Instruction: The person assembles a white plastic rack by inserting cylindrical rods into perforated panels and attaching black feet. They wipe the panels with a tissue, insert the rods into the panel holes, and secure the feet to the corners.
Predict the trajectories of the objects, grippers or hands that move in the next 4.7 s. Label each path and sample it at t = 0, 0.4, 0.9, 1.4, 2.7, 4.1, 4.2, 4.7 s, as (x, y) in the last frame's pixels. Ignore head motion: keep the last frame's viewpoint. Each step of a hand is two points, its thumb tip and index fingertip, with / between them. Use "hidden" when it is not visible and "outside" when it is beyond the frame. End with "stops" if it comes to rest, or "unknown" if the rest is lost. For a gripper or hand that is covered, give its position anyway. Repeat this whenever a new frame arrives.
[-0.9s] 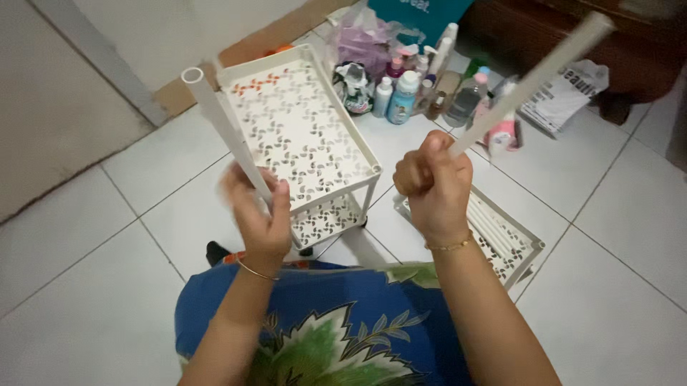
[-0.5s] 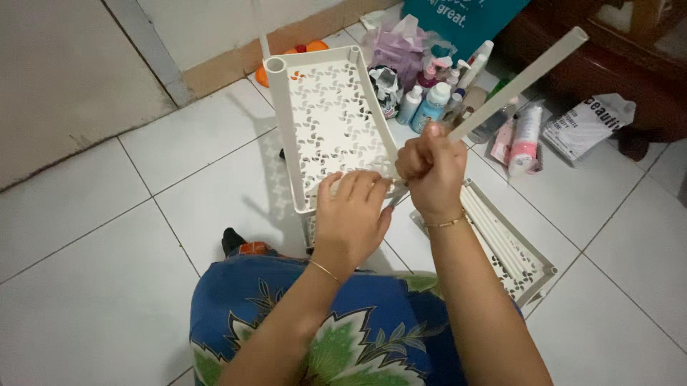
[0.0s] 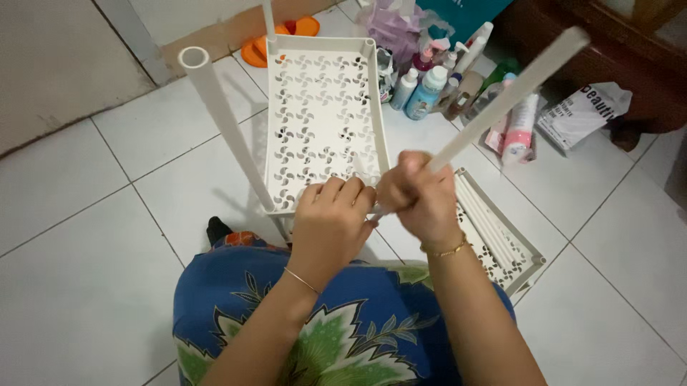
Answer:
white plastic rack: (324, 127) (333, 131) (336, 134) (337, 135) (327, 132) (372, 118) (372, 118) (359, 147)
white cylindrical rod: (483, 121) (531, 162) (485, 149) (452, 180) (416, 204) (201, 215) stops
white cylindrical rod: hidden hidden hidden hidden hidden (473, 215) (477, 207) (606, 144)
left hand: (373, 220)/(365, 198) (353, 204)/(356, 199) (353, 214)/(360, 201) (346, 217)/(352, 204) (354, 213)/(354, 207) (436, 153)/(448, 119) (422, 144)/(426, 97) (424, 183)/(424, 167)
right hand: (408, 165)/(416, 191) (436, 187)/(436, 212) (399, 186)/(415, 211) (387, 196)/(399, 217) (364, 192)/(356, 202) (464, 243)/(464, 241) (469, 236)/(465, 231) (531, 172)/(518, 199)

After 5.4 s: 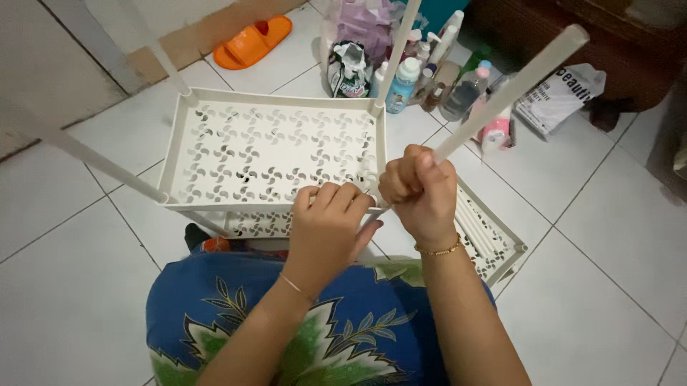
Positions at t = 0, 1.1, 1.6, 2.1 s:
white plastic rack: (277, 152) (287, 123) (253, 130) (253, 130)
white cylindrical rod: (485, 115) (436, 97) stops
white perforated tray: (472, 234) (472, 234) (472, 234) (451, 218)
bunch of white rods: (472, 223) (472, 223) (472, 223) (457, 206)
left hand: (374, 223)/(366, 205) (386, 206)/(372, 187) (423, 205)/(408, 176) (399, 197)/(403, 183)
right hand: (433, 155)/(423, 187) (417, 184)/(424, 162) (459, 224)/(471, 204) (463, 229)/(468, 212)

